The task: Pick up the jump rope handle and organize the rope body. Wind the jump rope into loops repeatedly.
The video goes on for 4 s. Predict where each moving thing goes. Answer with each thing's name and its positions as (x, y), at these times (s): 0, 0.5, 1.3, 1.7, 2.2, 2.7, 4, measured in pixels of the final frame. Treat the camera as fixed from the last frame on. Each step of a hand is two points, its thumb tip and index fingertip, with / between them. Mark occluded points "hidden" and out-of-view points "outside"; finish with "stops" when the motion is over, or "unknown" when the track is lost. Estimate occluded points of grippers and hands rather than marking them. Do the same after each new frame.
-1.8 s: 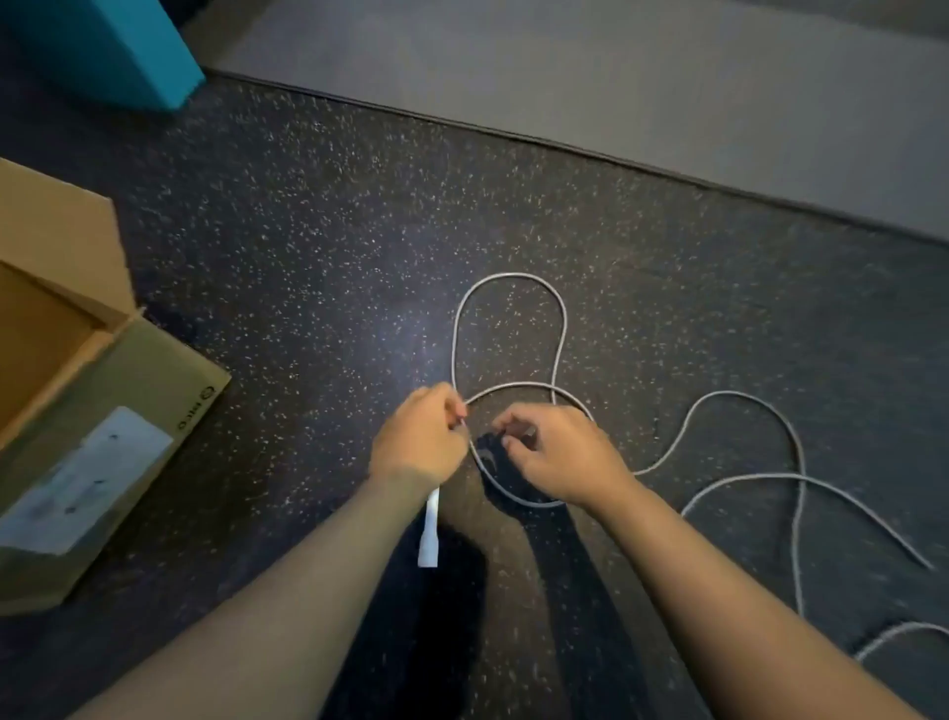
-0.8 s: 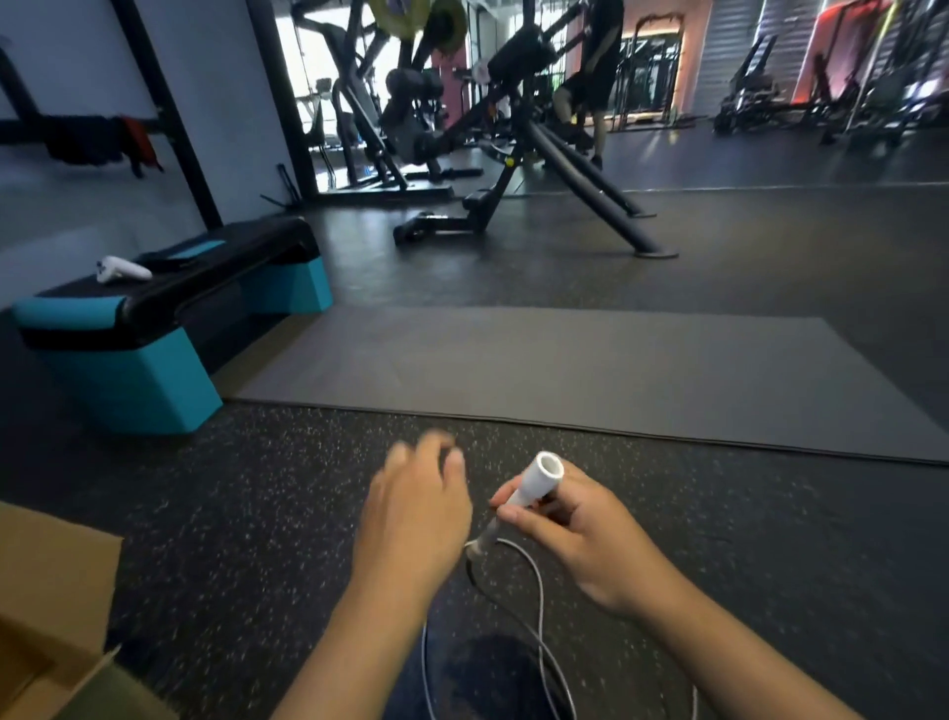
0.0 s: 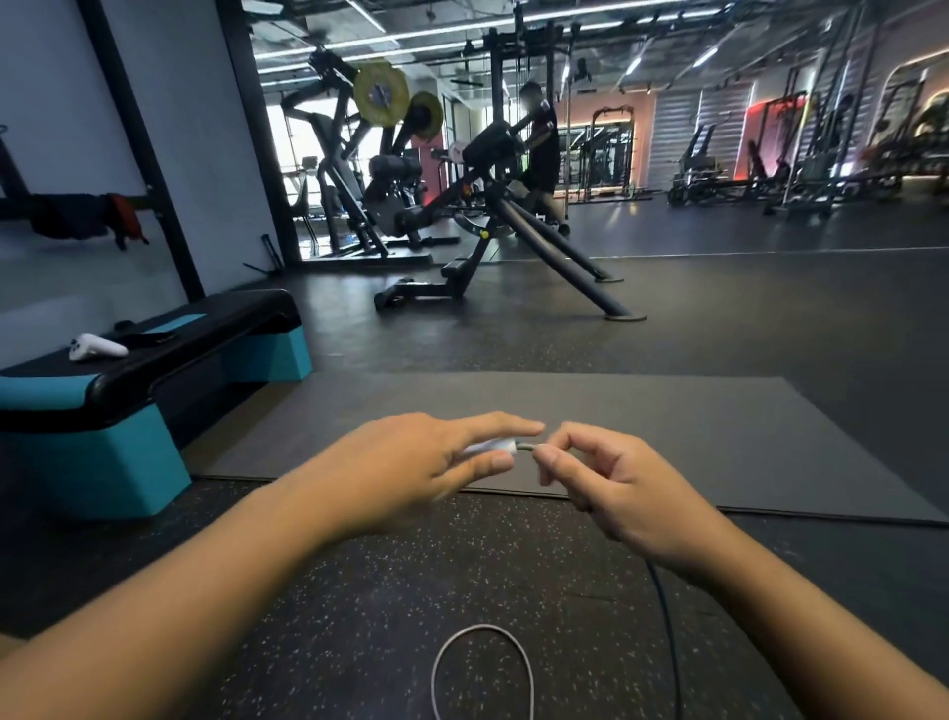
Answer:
gray jump rope with white handle: (504, 447) (427, 370) (579, 423) (513, 453) (597, 453) (551, 461) (580, 463)
left hand: (512, 463)/(539, 441) (421, 291)/(438, 315) (613, 396)/(576, 386) (606, 366)/(571, 418) (581, 318)/(588, 361) (591, 311)/(538, 374) (663, 325)/(621, 400)
right hand: (540, 459)/(555, 489) (585, 430)/(579, 478) (560, 440)/(566, 452) (586, 397)/(610, 425) (583, 395)/(587, 420) (658, 373)/(673, 408) (622, 366)/(624, 402)

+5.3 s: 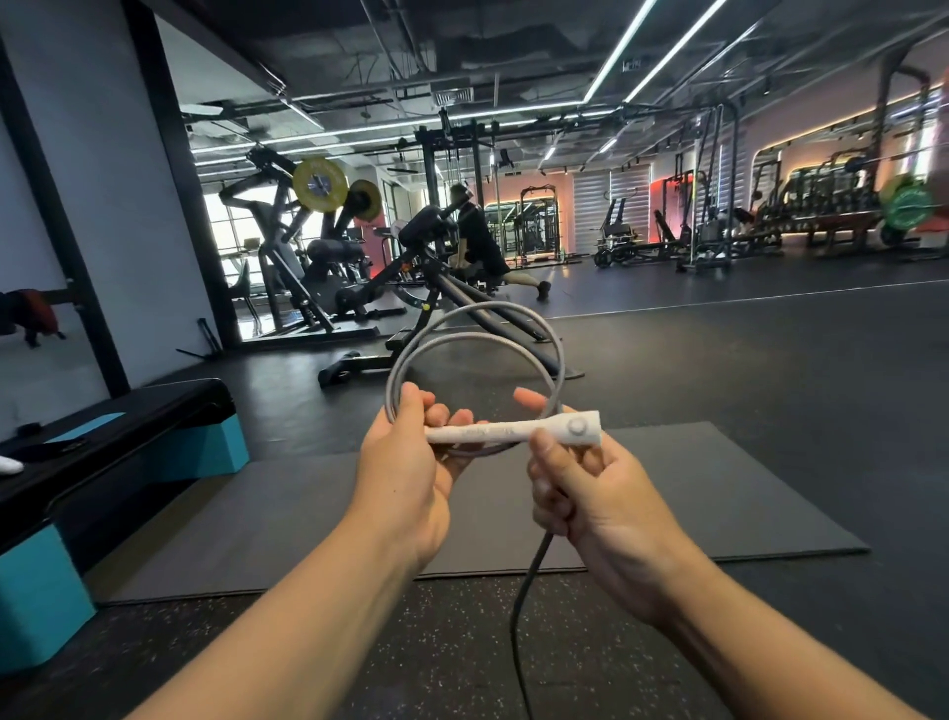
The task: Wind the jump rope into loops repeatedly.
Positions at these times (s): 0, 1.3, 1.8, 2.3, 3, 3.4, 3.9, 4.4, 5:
gray jump rope with white handle: (482, 408) (519, 489) (514, 494) (515, 510) (491, 346) (494, 329) (486, 348) (515, 443) (518, 473)
left hand: (415, 385)/(439, 398) (536, 343)/(508, 380) (539, 389)/(501, 444) (540, 437)/(494, 481) (455, 309)/(446, 355) (457, 327)/(489, 345) (494, 358)/(485, 371) (595, 356)/(567, 347) (595, 356)/(550, 404)
right hand: (527, 441)/(508, 403) (484, 425)/(502, 437) (510, 448)/(533, 470) (536, 469)/(565, 456) (579, 330)/(538, 380) (523, 376)/(494, 394) (517, 370)/(527, 392) (531, 399)/(567, 407) (533, 407)/(557, 340)

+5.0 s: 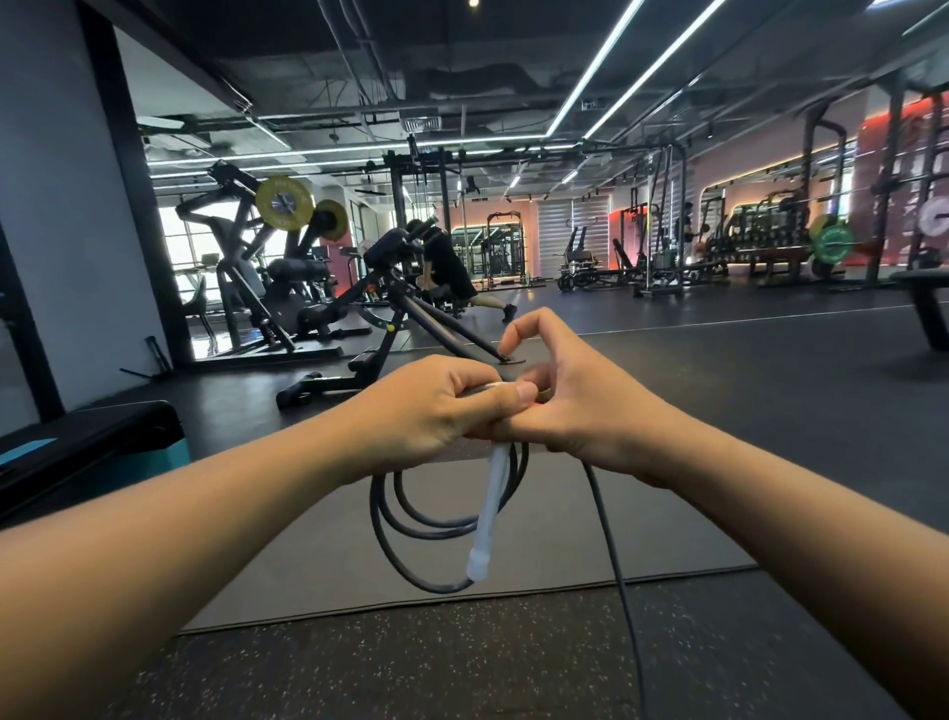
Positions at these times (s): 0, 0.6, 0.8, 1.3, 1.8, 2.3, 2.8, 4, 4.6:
gray jump rope with white handle: (463, 497) (487, 499) (498, 517) (430, 415) (473, 330) (466, 328) (484, 380) (477, 499) (398, 382)
left hand: (535, 384)/(495, 429) (488, 428)/(492, 469) (536, 428)/(470, 500) (416, 377)/(374, 400) (446, 328)/(451, 369) (437, 338)/(485, 365) (413, 312)/(343, 264) (553, 417)/(513, 445) (363, 265)/(403, 302)
right hand: (478, 433)/(503, 369) (464, 459)/(476, 475) (481, 472)/(496, 466) (565, 365)/(588, 417) (480, 384)/(488, 392) (470, 363)/(460, 381) (520, 364)/(546, 381) (493, 482)/(461, 345) (589, 371)/(568, 418)

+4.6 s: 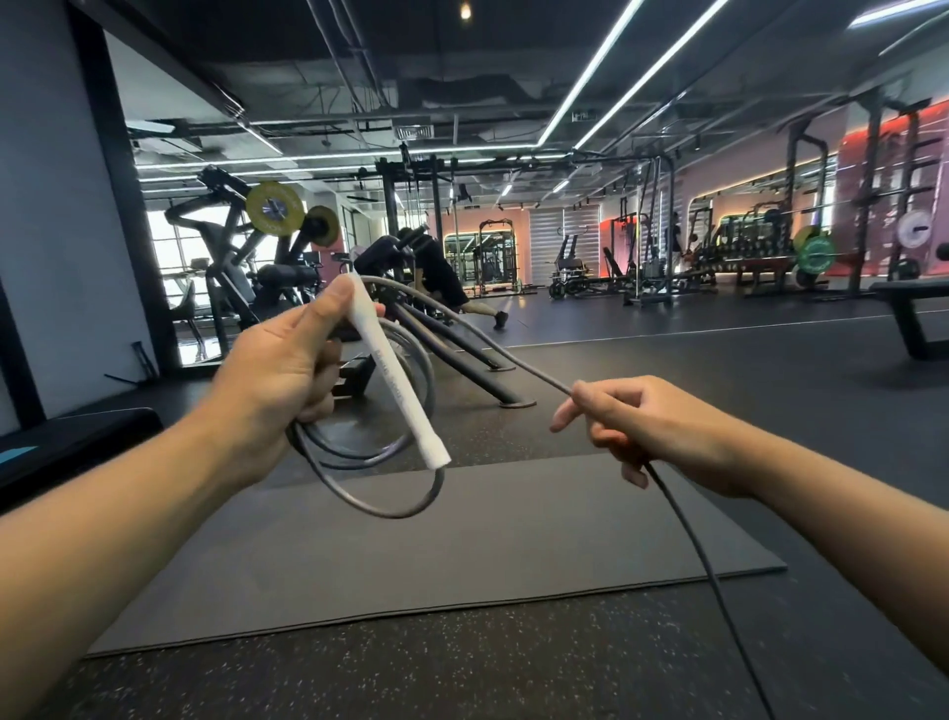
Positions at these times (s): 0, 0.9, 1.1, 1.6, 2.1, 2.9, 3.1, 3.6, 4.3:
gray jump rope with white handle: (378, 393) (470, 445) (462, 474) (449, 501) (407, 360) (470, 330) (458, 335) (484, 405) (509, 461)
left hand: (344, 279)/(385, 315) (410, 333)/(381, 330) (522, 328)/(512, 333) (558, 399)/(479, 473) (360, 228)/(341, 315) (412, 302)/(437, 352) (418, 329)/(446, 367) (455, 387)/(415, 270) (484, 422)/(462, 409)
right hand: (565, 383)/(547, 429) (498, 397)/(529, 436) (476, 434)/(515, 462) (512, 460)/(520, 439) (584, 409)/(625, 439) (496, 371)/(495, 367) (492, 380)/(477, 374) (506, 386)/(531, 411) (508, 430)/(537, 429)

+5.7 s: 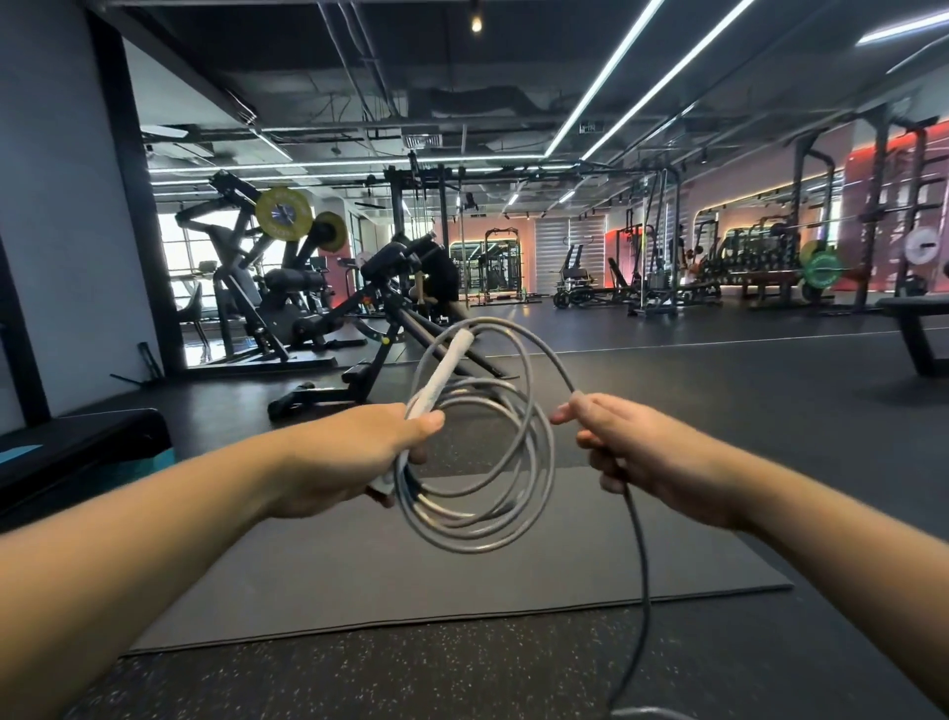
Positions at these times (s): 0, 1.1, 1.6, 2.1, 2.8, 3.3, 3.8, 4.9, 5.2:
gray jump rope with white handle: (474, 442) (507, 354) (479, 432) (500, 513) (460, 465) (506, 385) (507, 441) (418, 433) (488, 375)
left hand: (447, 411)/(431, 445) (497, 386)/(526, 413) (518, 380)/(551, 252) (533, 427)/(548, 419) (488, 355)/(494, 386) (434, 288)/(455, 325) (460, 309)/(398, 249) (433, 371)/(399, 396) (450, 331)/(441, 364)
right hand: (573, 404)/(545, 433) (519, 385)/(494, 429) (515, 394)/(535, 403) (526, 461)/(530, 360) (583, 396)/(597, 430) (533, 383)/(518, 413) (542, 396)/(553, 421) (610, 376)/(663, 411) (561, 404)/(525, 426)

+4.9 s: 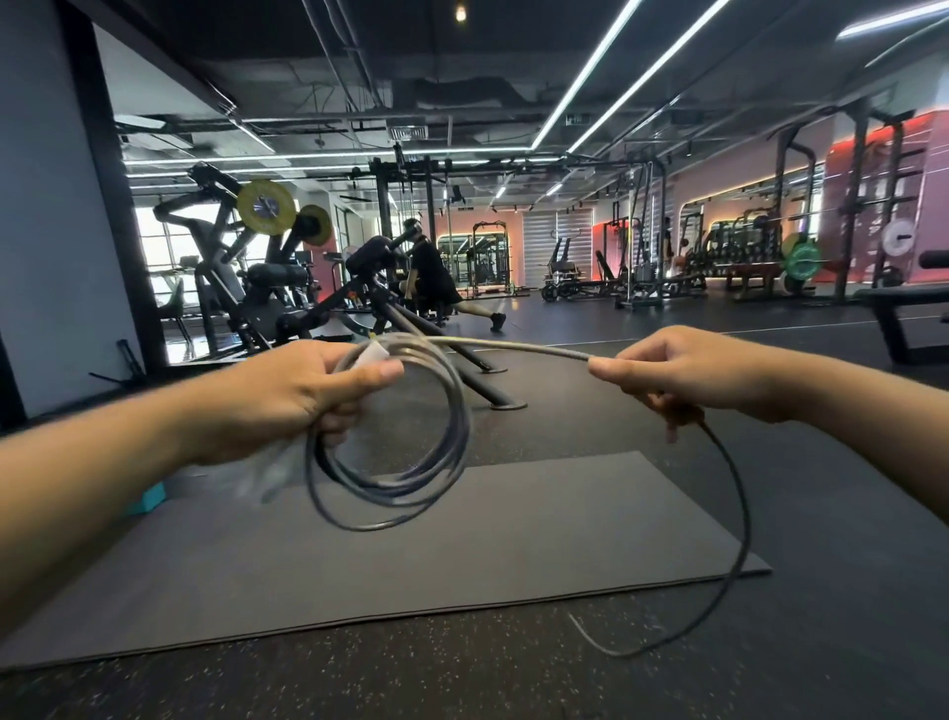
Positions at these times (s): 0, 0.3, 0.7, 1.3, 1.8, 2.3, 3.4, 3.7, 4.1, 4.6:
gray jump rope with white handle: (393, 428) (463, 368) (448, 332) (460, 318) (460, 382) (476, 463) (348, 438) (393, 401) (434, 397) (427, 404)
left hand: (407, 364)/(373, 390) (425, 324)/(416, 357) (398, 326)/(417, 362) (418, 319)/(467, 341) (452, 313)/(392, 229) (469, 422)/(473, 383) (332, 390)/(309, 392) (380, 374)/(335, 411) (406, 372)/(394, 404) (414, 421)/(376, 421)
right hand: (585, 367)/(639, 402) (533, 396)/(502, 419) (508, 376)/(466, 369) (444, 358)/(440, 365) (475, 361)/(483, 404) (475, 432)/(489, 430) (514, 361)/(569, 394) (456, 376)/(453, 421) (438, 387)/(446, 395) (456, 372)/(455, 395)

